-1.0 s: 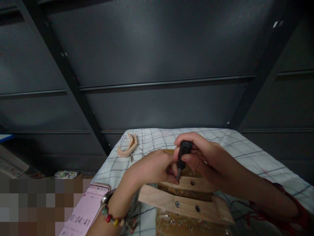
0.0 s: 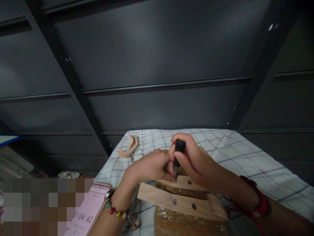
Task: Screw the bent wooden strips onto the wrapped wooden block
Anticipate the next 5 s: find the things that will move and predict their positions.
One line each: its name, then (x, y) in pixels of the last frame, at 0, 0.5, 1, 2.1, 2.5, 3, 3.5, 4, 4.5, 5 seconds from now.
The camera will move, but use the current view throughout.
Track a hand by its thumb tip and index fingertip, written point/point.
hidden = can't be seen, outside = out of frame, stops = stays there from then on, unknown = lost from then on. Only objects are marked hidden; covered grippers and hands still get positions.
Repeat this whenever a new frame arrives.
black stubby screwdriver: (179, 154) (176, 152) (178, 156) (179, 156) (181, 155) (178, 155) (178, 158) (176, 157) (179, 161) (175, 160)
left hand: (173, 181)/(176, 177) (173, 182)/(174, 176) (170, 182)/(177, 167) (164, 154)/(172, 146) (163, 165)/(171, 157) (165, 168)/(172, 157) (172, 180)/(175, 164) (170, 179)/(177, 169) (171, 185)/(179, 173) (173, 182)/(178, 175)
right hand: (176, 154)/(170, 144) (173, 154)/(167, 145) (178, 156)/(163, 142) (176, 155)/(172, 145) (181, 150)/(172, 141) (181, 153)/(172, 143) (177, 153)/(174, 144) (177, 154)/(172, 144) (175, 160)/(177, 152) (179, 157)/(168, 152)

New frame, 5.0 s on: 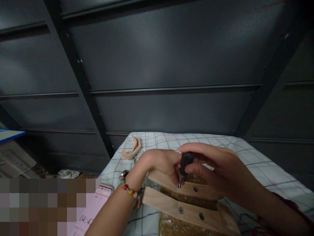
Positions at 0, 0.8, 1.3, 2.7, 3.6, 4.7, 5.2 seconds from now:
black stubby screwdriver: (184, 165) (188, 165) (187, 168) (186, 167) (189, 166) stops
small metal screw: (179, 186) (181, 189) (183, 191) (182, 191) (182, 190) stops
right hand: (188, 162)/(178, 156) (191, 159)/(184, 152) (193, 162)/(184, 158) (191, 161)/(174, 152) (195, 157)/(182, 152) (186, 165)/(188, 163) (196, 160)/(182, 156)

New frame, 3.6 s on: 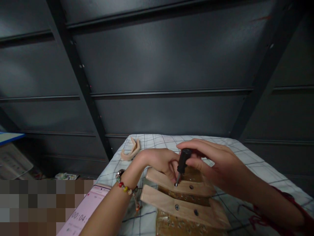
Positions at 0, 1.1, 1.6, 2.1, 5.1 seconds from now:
right hand: (188, 156)/(177, 151) (181, 163)/(181, 160) (189, 158)/(176, 154) (185, 162)/(170, 155) (180, 169)/(178, 163)

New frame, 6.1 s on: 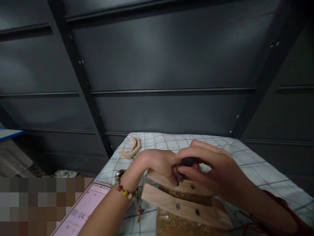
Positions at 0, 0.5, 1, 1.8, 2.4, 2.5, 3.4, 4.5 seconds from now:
left hand: (176, 186)/(182, 180) (179, 189)/(185, 182) (179, 190)/(186, 177) (173, 188)/(179, 180) (174, 193)/(178, 181) (174, 194)/(177, 182) (174, 187)/(179, 174) (175, 184)/(182, 178)
right hand: (182, 166)/(176, 161) (186, 158)/(184, 155) (184, 163)/(184, 163) (183, 159)/(185, 157) (185, 157)/(184, 150) (184, 157)/(185, 152) (186, 157)/(184, 150) (187, 156)/(185, 154)

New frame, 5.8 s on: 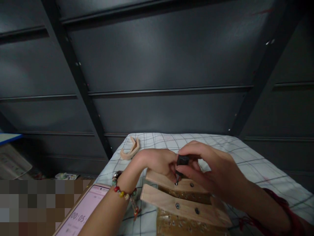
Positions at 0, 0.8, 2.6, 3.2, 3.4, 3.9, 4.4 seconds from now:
right hand: (181, 164)/(180, 161) (184, 160)/(179, 154) (182, 165)/(175, 156) (179, 162)/(187, 158) (178, 163)/(176, 158) (178, 161)/(178, 152) (187, 155)/(177, 151)

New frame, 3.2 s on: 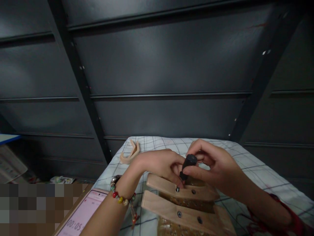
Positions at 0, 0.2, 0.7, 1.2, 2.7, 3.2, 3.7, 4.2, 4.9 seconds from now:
left hand: (183, 193)/(183, 180) (181, 191)/(182, 180) (180, 190)/(184, 179) (182, 190)/(185, 178) (183, 186)/(181, 178) (174, 192)/(173, 184) (175, 193)/(177, 186) (175, 194)/(175, 188) (175, 193)/(177, 188)
right hand: (182, 168)/(189, 164) (181, 169)/(179, 164) (180, 167)/(180, 158) (190, 161)/(179, 157) (191, 163)/(182, 157) (189, 168)/(190, 162) (191, 161)/(181, 158) (185, 160)/(183, 155) (187, 159)/(186, 155)

